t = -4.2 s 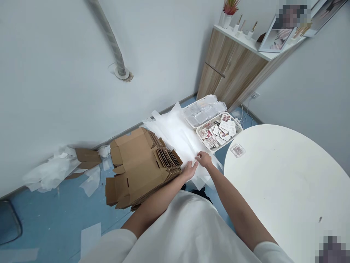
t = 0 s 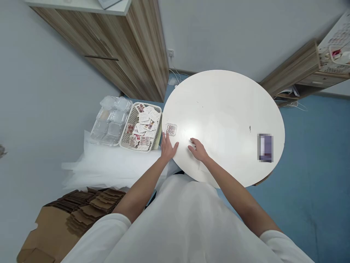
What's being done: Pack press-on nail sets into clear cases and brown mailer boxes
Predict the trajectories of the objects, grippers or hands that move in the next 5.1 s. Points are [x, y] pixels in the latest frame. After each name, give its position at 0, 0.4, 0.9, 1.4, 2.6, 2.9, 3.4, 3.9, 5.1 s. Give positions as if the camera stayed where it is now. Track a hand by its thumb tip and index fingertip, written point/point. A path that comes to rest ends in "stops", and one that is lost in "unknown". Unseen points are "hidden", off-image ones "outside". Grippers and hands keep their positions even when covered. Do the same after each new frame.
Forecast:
small clear case of press-on nails: [171, 129] [170, 131] [183, 135] [217, 152] [220, 158] [220, 158] [220, 158] [220, 158] hidden
left hand: [177, 144]/[167, 134] [169, 139]/[163, 130] [180, 143]/[179, 135] [209, 161]/[212, 153] [210, 178]/[210, 166] [205, 173]/[209, 165] [204, 163]/[205, 163] [203, 158]/[202, 158] [215, 169]/[217, 160]
right hand: [189, 148]/[189, 139] [172, 140]/[176, 132] unknown

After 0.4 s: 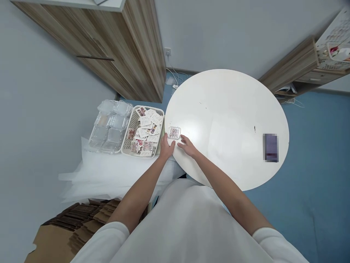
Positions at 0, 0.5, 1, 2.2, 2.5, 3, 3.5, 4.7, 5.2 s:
small clear case of press-on nails: [174, 133] [188, 137] [224, 153] [228, 159] [228, 159] [228, 159] [228, 159] hidden hidden
left hand: [174, 142]/[167, 133] [185, 146]/[184, 138] [217, 163]/[219, 154] [218, 180]/[217, 168] [212, 176]/[216, 166] [211, 166]/[212, 165] [210, 160]/[208, 160] [222, 170]/[224, 161] [221, 173]/[222, 165]

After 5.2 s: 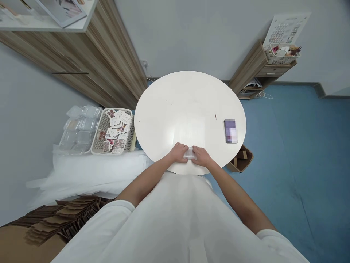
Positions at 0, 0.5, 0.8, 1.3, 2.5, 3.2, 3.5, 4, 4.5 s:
left hand: [187, 160]/[188, 153] [187, 153]/[187, 151] [182, 150]/[183, 147] [175, 147]/[174, 147] [184, 153]/[184, 150] [171, 149]/[171, 148] [180, 152]/[183, 144] [182, 159]/[187, 150] [181, 159]/[187, 149]
right hand: [194, 160]/[193, 155] [193, 154]/[194, 152] [194, 148]/[193, 146] [203, 145]/[202, 141] [192, 150]/[192, 150] [200, 145]/[200, 141] [200, 149]/[203, 142] [195, 151]/[199, 144] [196, 149]/[204, 142]

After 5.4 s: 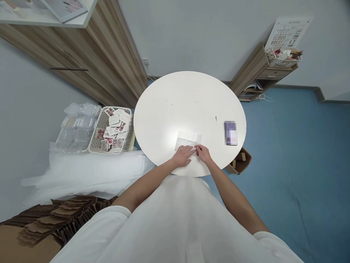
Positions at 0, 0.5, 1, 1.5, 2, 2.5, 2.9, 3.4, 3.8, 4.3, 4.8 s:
white foam wrapping sheet: [188, 142] [187, 143] [181, 146] [186, 144] [185, 144] [186, 144] [185, 145] [185, 156] [185, 151] [184, 148] [185, 148]
left hand: [190, 160]/[195, 151] [190, 162]/[192, 153] [177, 150]/[168, 146] [182, 154]/[182, 152] [187, 159]/[190, 155] [185, 160]/[188, 149] [184, 161]/[185, 147] [180, 164]/[185, 157] [181, 155]/[181, 150] [180, 152]/[180, 145] [180, 155]/[182, 150]
right hand: [197, 147]/[194, 148] [194, 152]/[196, 143] [187, 155]/[188, 144] [187, 154]/[188, 144] [190, 150]/[188, 144] [190, 157]/[190, 144] [190, 158]/[185, 147] [189, 167]/[185, 158] [189, 152]/[188, 151] [190, 154]/[188, 146] [189, 161]/[187, 151]

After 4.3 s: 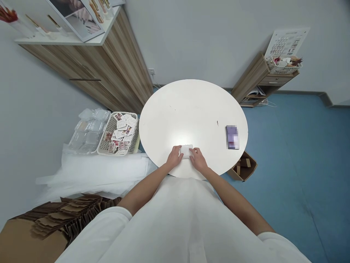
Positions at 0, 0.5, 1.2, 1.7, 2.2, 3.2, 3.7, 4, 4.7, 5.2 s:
white foam wrapping sheet: [186, 151] [187, 151] [187, 151] [180, 148] [151, 132] [147, 129] stops
flat brown cardboard mailer box: [25, 241] [25, 241] [25, 241] [25, 241] [25, 241] [25, 241] [25, 241] [25, 241] [25, 241] outside
left hand: [182, 155]/[182, 148] [182, 158]/[184, 153] [180, 158]/[178, 154] [175, 153]/[174, 149] [147, 139]/[146, 135] [148, 140]/[143, 133] [146, 144]/[141, 138] [143, 155]/[143, 151] outside/[52, 257] outside
right hand: [192, 157]/[190, 149] [191, 164]/[189, 154] [197, 158]/[196, 153] [185, 151]/[186, 147] [153, 137]/[158, 133] [150, 136]/[154, 130] [155, 142]/[159, 136] [154, 148]/[155, 147] [97, 218]/[91, 215] [48, 238]/[39, 240]

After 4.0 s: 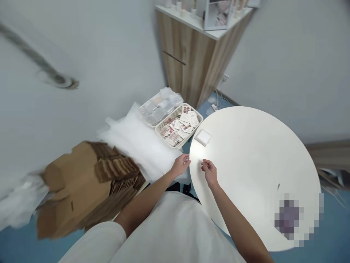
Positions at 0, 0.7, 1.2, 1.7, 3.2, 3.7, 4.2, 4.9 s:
flat brown cardboard mailer box: [74, 188] [74, 188] [75, 191] [70, 190] [42, 195] [122, 182] [219, 188] [237, 188]
left hand: [190, 162]/[190, 156] [100, 219]/[99, 203] [85, 220]/[81, 204] [85, 225]/[84, 208] [37, 232]/outside [91, 212]/[94, 206] [188, 199]/[186, 190] [214, 181]/[213, 169]
right hand: [204, 164]/[203, 161] [138, 197]/[134, 189] [103, 182]/[97, 176] [95, 182]/[100, 173] [69, 203]/[55, 184] [156, 199]/[164, 180] [259, 222]/[246, 205] [255, 221]/[249, 215]

